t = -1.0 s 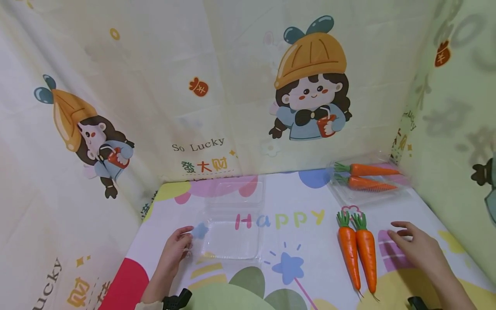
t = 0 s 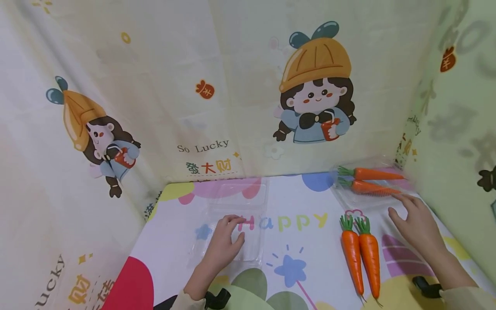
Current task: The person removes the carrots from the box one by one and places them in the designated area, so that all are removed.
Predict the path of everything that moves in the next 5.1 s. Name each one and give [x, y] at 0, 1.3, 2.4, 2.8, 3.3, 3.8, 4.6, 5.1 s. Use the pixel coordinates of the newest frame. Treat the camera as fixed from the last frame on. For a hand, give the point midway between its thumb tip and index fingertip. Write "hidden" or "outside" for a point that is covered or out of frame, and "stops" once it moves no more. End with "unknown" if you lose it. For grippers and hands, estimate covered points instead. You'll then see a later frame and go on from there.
empty clear plastic clamshell box: [233, 225] [228, 225] [218, 225] [216, 225] [213, 225] [211, 225] stops
clear plastic clamshell carrot box: [374, 185] [366, 187] [342, 194] [331, 197] [314, 200] [296, 207] [290, 211] [291, 211]
orange carrot with green top: [372, 174] [365, 175] [340, 182] [328, 185] [313, 190] [296, 198] [291, 203] [292, 203]
orange carrot with green top: [370, 188] [360, 188] [335, 196] [325, 199] [310, 204] [293, 212] [288, 217] [289, 217]
left hand: [243, 230] [267, 238] [252, 237] [249, 237] [247, 234] [243, 232] [248, 229] [251, 226]
right hand: [394, 204] [360, 197] [331, 208] [318, 212] [301, 219] [282, 231] [289, 223] [337, 214]

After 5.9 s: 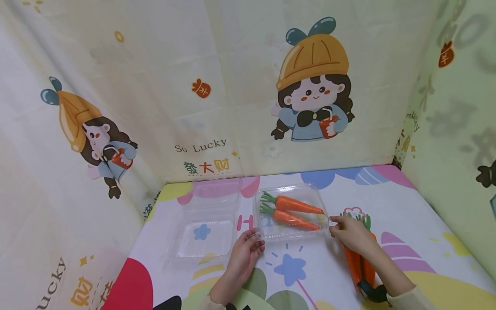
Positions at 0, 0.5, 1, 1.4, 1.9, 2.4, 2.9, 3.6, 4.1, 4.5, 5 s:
clear plastic clamshell carrot box: [291, 213] [290, 217] [291, 221] [291, 221] [291, 222] [291, 220] [291, 223] stops
orange carrot with green top: [292, 205] [292, 209] [292, 214] stops
orange carrot with green top: [290, 220] [289, 224] [289, 229] stops
left hand: [257, 235] [256, 242] [256, 252] [257, 252] [257, 250] [253, 245] [252, 241] [251, 243] [250, 240] [249, 234] [246, 222]
right hand: [331, 227] [330, 231] [332, 237] [332, 238] [331, 238] [336, 243] [332, 248] [331, 255] [332, 251] [328, 242] [323, 237]

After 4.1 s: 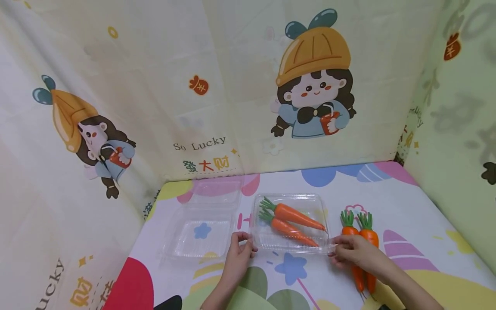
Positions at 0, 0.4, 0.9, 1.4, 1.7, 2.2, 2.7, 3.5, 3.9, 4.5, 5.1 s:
left hand: [250, 240] [249, 233] [245, 221] [243, 206] [244, 198] [246, 187] [248, 189] [251, 202] [251, 220] [251, 232] [251, 232]
right hand: [333, 251] [329, 242] [324, 236] [325, 236] [325, 238] [326, 237] [326, 238] [328, 233] [321, 230] [292, 223] [287, 223]

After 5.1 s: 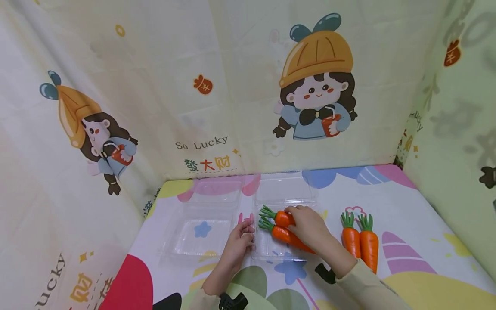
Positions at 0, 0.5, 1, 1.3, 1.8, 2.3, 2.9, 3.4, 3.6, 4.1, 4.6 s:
orange carrot with green top: [293, 221] [292, 221] [291, 222] [289, 221] [288, 219] [291, 218] [305, 221] [329, 228] [340, 231] [364, 243] [385, 249]
right hand: [288, 222] [287, 223] [285, 222] [284, 219] [286, 211] [291, 210] [305, 213] [330, 219] [342, 221] [367, 230] [390, 238]

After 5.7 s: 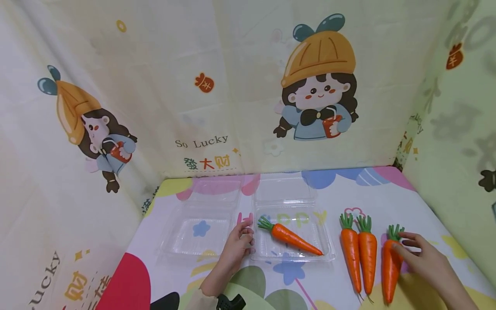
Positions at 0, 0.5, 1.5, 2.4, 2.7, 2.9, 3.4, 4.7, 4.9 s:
orange carrot with green top: [290, 237] [290, 237] [290, 237] [290, 237] [289, 237] [289, 236] [289, 236] [288, 226] [290, 225]
right hand: [399, 241] [397, 231] [345, 212] [296, 229] [288, 234] [286, 238] [285, 240] [285, 229] [286, 223]

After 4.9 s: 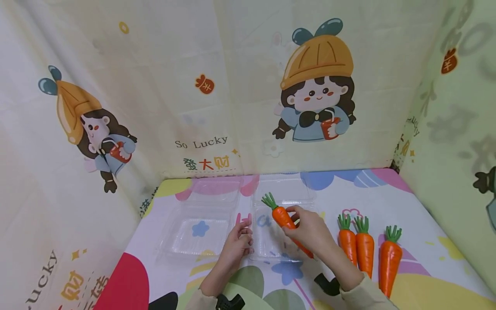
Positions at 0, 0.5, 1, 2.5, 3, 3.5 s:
orange carrot with green top: [288, 226] [295, 223] [311, 228] [390, 252] [408, 260] hidden
right hand: [285, 223] [295, 215] [313, 220] [399, 240] [423, 256] unknown

